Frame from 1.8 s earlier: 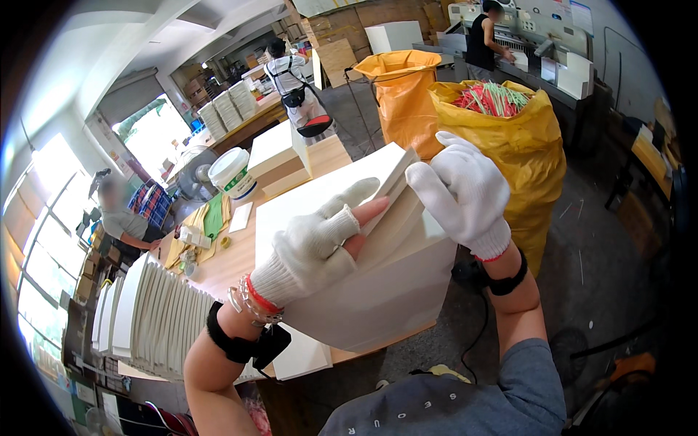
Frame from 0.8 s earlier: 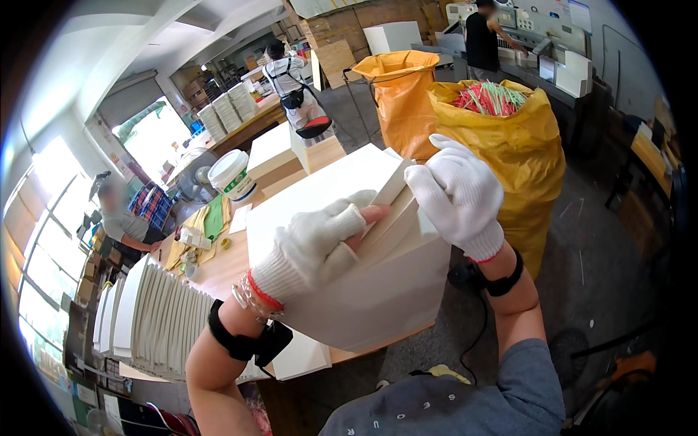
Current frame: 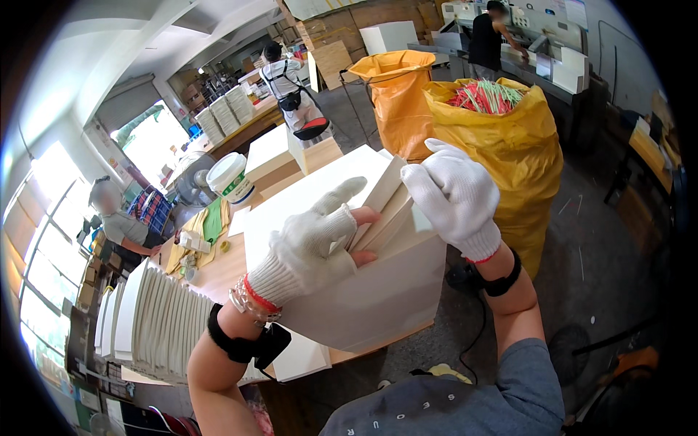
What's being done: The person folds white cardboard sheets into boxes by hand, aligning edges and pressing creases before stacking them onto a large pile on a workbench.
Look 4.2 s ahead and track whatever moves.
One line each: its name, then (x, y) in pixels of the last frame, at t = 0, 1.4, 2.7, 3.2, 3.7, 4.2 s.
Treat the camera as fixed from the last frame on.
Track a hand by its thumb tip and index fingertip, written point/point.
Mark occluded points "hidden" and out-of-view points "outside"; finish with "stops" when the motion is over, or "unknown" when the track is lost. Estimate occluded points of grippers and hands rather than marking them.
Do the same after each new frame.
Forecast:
bundle of white cardboard sheets: (322, 198) (327, 201) (254, 342) (300, 354) stops
bundle of white cardboard sheets: hidden hidden (352, 217) (352, 217) (352, 217) (335, 207)
left hand: (359, 253)/(370, 222) (361, 250)/(373, 183) (294, 367)/(282, 361) (273, 365)/(246, 365) (354, 254)/(351, 247) (358, 260)/(339, 253)
right hand: (410, 179)/(406, 176) (436, 167)/(422, 172) (440, 157)/(425, 166) (458, 161)/(442, 163) (441, 221)/(442, 212) (407, 183)/(404, 169)

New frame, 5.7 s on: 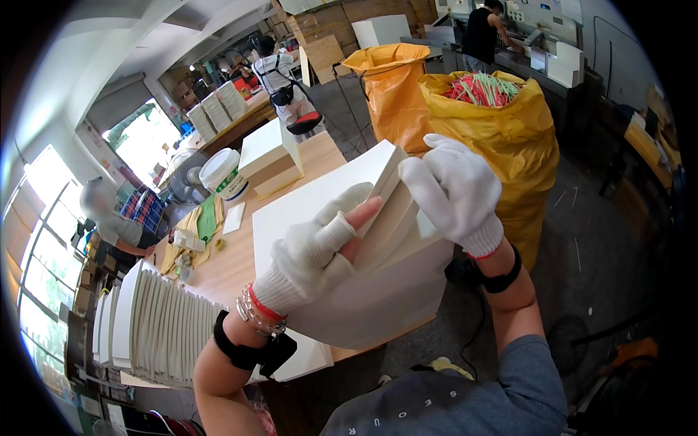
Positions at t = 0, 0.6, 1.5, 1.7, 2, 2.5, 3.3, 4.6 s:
left hand: (360, 246)/(371, 218) (359, 248)/(371, 227) (360, 247)/(375, 219) (367, 257)/(375, 225) (364, 251)/(376, 223) (358, 255)/(379, 225) (363, 251)/(379, 233) (261, 253)/(259, 222)
right hand: (417, 174)/(410, 162) (419, 180)/(413, 167) (415, 184)/(409, 174) (417, 183)/(411, 172) (417, 182)/(412, 173) (423, 182)/(418, 176) (424, 177)/(419, 171) (442, 191)/(422, 162)

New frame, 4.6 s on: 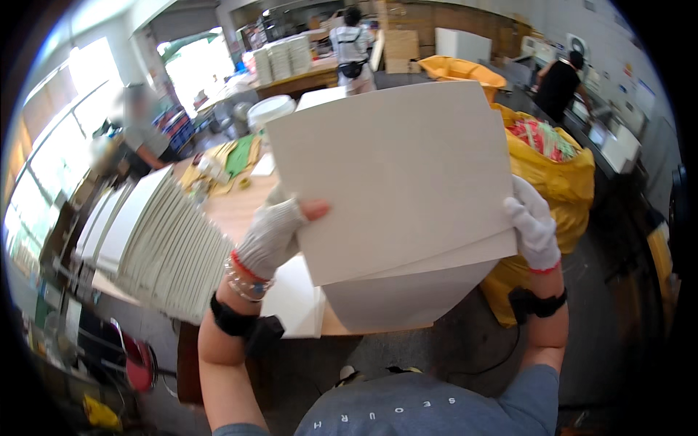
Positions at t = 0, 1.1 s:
bundle of white cardboard sheets: (395, 183) (272, 287)
left hand: (325, 199)/(325, 170) (265, 324)/(257, 314)
right hand: (506, 207)/(493, 177) (520, 188)/(498, 178)

